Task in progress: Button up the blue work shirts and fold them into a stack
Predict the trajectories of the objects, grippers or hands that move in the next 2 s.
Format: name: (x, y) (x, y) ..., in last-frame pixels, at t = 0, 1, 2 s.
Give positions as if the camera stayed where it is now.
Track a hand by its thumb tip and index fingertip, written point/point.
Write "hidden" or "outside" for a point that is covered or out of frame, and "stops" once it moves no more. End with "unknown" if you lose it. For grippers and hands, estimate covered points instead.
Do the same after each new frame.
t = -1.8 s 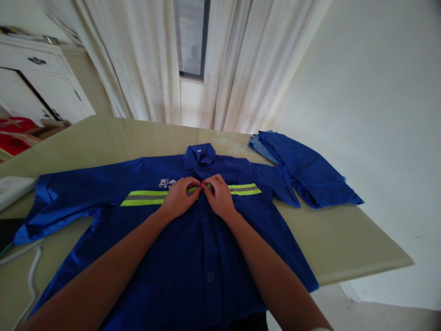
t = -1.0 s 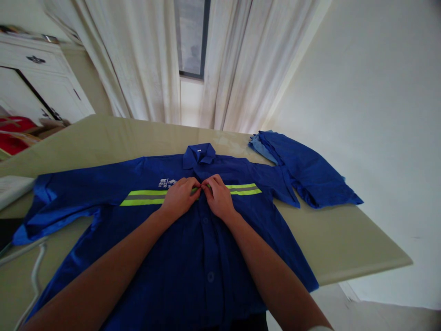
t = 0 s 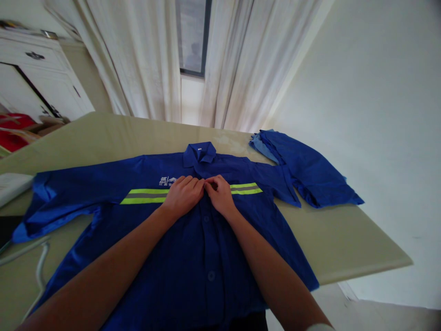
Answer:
left hand: (202, 187)/(203, 185) (192, 185)/(199, 185) (198, 161)/(196, 159)

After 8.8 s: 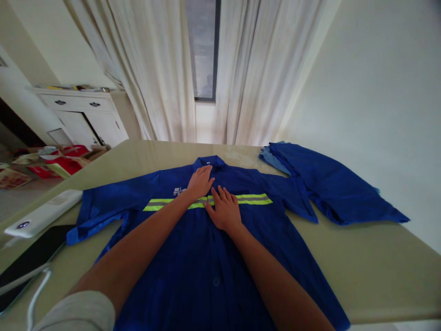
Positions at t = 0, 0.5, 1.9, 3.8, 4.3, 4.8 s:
blue work shirt with reflective stripe: (209, 239) (211, 234) (212, 230) (206, 240) (208, 240) (210, 241)
left hand: (212, 177)/(212, 167) (221, 172)/(220, 167) (210, 173)/(212, 171) (115, 168)/(107, 176) (96, 221)/(106, 201) (115, 167)/(107, 176)

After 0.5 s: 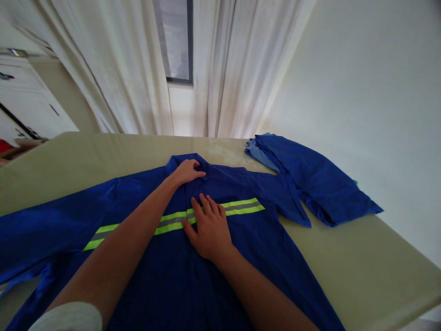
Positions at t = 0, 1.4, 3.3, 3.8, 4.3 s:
blue work shirt with reflective stripe: (193, 257) (193, 264) (187, 267) (189, 260) (191, 272)
left hand: (202, 172)/(201, 165) (187, 179)/(190, 176) (7, 191)/outside outside/(9, 241) outside

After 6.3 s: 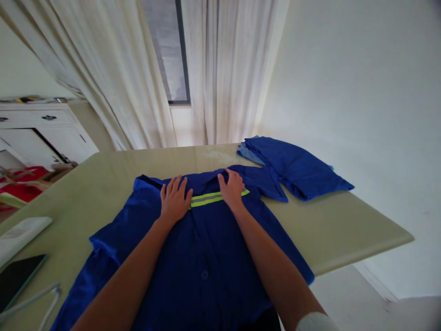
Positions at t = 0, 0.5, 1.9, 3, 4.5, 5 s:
blue work shirt with reflective stripe: (196, 239) (202, 240) (200, 242) (200, 241) (200, 224) (198, 239)
left hand: (191, 190)/(188, 179) (197, 198)/(202, 189) (211, 191)/(208, 191) (206, 192)/(207, 184) (140, 168)/(135, 171) (148, 224)/(145, 208)
right hand: (222, 174)/(227, 169) (268, 183)/(275, 181) (249, 207)/(240, 192) (260, 199)/(250, 192) (236, 163)/(238, 161) (233, 209)/(231, 194)

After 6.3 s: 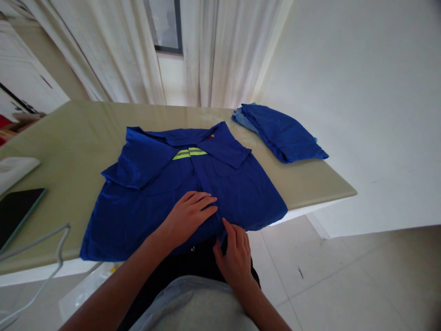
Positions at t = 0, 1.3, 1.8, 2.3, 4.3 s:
blue work shirt with reflective stripe: (193, 186) (191, 202) (191, 197) (191, 205) (288, 188)
left hand: (208, 214)/(217, 210) (190, 252)/(200, 246) (136, 266)/(135, 256) (49, 227)/(65, 220) (230, 178)/(229, 175)
right hand: (222, 239)/(223, 221) (238, 262)/(229, 253) (267, 228)/(262, 221) (323, 185)/(318, 187) (312, 144)/(316, 136)

